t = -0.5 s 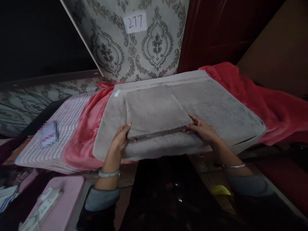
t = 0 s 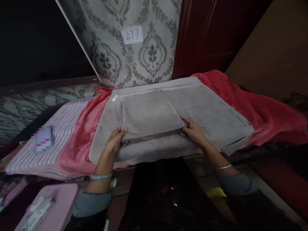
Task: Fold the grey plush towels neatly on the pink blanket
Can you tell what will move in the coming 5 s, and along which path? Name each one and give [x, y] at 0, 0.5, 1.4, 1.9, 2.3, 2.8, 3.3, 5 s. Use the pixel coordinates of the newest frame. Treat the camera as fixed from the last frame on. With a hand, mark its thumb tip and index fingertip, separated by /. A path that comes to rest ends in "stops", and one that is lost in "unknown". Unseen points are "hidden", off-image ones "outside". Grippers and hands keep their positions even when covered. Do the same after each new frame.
left hand: [131, 128]/[127, 131] [131, 128]/[128, 131] [128, 120]/[128, 123] [129, 120]/[128, 124] [128, 121]/[127, 124] [126, 110]/[127, 111] [124, 102]/[124, 105] [129, 125]/[122, 117]
right hand: [182, 130]/[179, 117] [182, 126]/[179, 116] [173, 113]/[170, 111] [171, 108]/[170, 113] [169, 110]/[171, 113] [164, 100]/[166, 105] [162, 97]/[164, 100] unknown

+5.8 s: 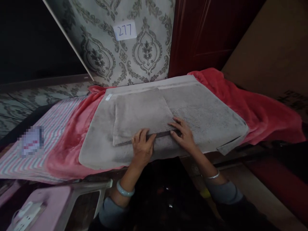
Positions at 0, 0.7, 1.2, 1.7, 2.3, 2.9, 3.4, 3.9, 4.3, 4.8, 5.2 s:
left hand: [152, 140]/[156, 136] [158, 131]/[159, 132] [160, 130]/[161, 132] [161, 130]/[161, 135] [163, 130]/[166, 133] [161, 138]/[165, 134] [142, 131]/[137, 121] [117, 136]/[118, 129] [116, 140]/[115, 133] [115, 138]/[116, 132] [134, 120]/[131, 110]
right hand: [172, 130]/[169, 123] [170, 128]/[167, 124] [164, 107]/[162, 103] unknown

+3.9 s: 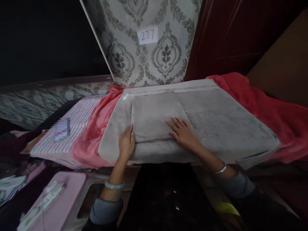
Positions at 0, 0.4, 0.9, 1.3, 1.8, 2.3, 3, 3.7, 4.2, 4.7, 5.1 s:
left hand: [132, 132]/[133, 126] [131, 136]/[130, 129] [130, 135]/[131, 129] [149, 119]/[147, 110] [152, 116]/[152, 109] [158, 110]/[159, 104] [152, 101]/[150, 98] [149, 101]/[146, 97] [150, 116]/[148, 108] [144, 130]/[143, 121] [154, 137]/[152, 127]
right hand: [170, 131]/[166, 122] [171, 133]/[167, 123] [171, 132]/[167, 123] [160, 123]/[157, 114] [159, 123]/[157, 115] unknown

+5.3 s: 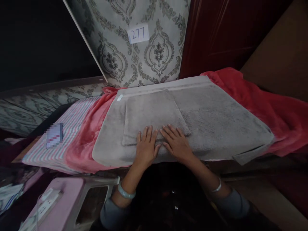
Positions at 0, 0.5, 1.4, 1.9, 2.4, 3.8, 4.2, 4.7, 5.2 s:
left hand: [159, 143]/[157, 130] [146, 148]/[144, 136] [161, 127]/[163, 117] [157, 124]/[157, 113] [143, 128]/[141, 118] [146, 147]/[143, 135] [161, 143]/[162, 131] [144, 148]/[144, 137] [127, 136]/[124, 131]
right hand: [163, 141]/[159, 130] [171, 142]/[166, 133] [161, 141]/[155, 133] [160, 128]/[157, 123] [160, 126]/[160, 117] [174, 139]/[172, 128] [168, 141]/[163, 131] [173, 142]/[168, 133] [184, 127]/[184, 120]

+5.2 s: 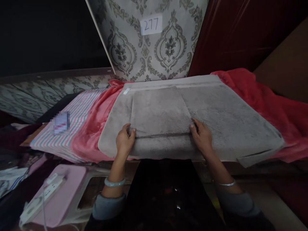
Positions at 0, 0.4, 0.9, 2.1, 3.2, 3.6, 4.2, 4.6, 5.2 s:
left hand: [133, 130]/[129, 125] [132, 130]/[131, 124] [164, 122]/[163, 111] [158, 128]/[151, 117] [156, 114]/[151, 105] [153, 100]/[150, 94] [154, 100]/[149, 95] [143, 99]/[139, 96] [155, 95]/[152, 91]
right hand: [191, 125]/[190, 119] [190, 126]/[189, 117] [175, 123]/[171, 114] [167, 118]/[165, 110] [161, 110]/[161, 103] [169, 93]/[169, 88] [163, 100]/[163, 95] [163, 97]/[163, 93] [158, 96]/[158, 91]

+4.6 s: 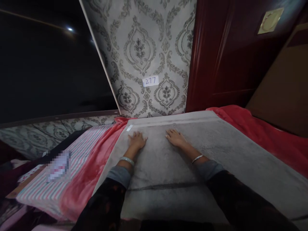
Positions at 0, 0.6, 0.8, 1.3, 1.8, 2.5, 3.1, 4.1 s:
left hand: [147, 137]/[143, 133] [158, 131]/[156, 127] [155, 131]/[151, 128] [148, 142]/[145, 136] [155, 163]/[154, 150] [168, 183]/[167, 166] [165, 191]/[164, 176] [173, 178]/[174, 162]
right hand: [167, 134]/[166, 130] [162, 132]/[162, 128] [162, 132]/[162, 128] [163, 140]/[163, 133] [187, 163]/[183, 152] [184, 181]/[179, 163] [199, 188]/[193, 172] [195, 163]/[194, 155]

